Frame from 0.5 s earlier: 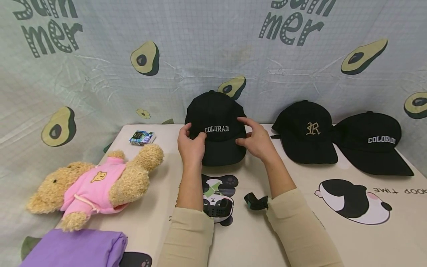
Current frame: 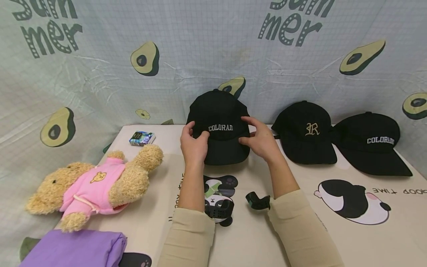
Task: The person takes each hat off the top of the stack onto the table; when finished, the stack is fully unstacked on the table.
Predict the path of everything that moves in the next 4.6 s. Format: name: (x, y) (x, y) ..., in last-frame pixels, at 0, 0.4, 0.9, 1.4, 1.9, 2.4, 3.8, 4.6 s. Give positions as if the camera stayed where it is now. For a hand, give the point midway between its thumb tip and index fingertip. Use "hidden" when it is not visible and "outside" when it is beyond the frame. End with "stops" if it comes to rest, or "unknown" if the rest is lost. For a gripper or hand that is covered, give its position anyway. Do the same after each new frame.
black cap with white COLORADO lettering: (220, 127) (223, 125) (229, 124) (234, 124) (241, 126) (249, 127) (257, 135) (254, 135)
left hand: (197, 126) (200, 126) (206, 125) (211, 125) (218, 127) (227, 128) (238, 136) (234, 136)
right hand: (238, 128) (242, 127) (247, 125) (252, 124) (258, 125) (264, 127) (270, 134) (267, 135)

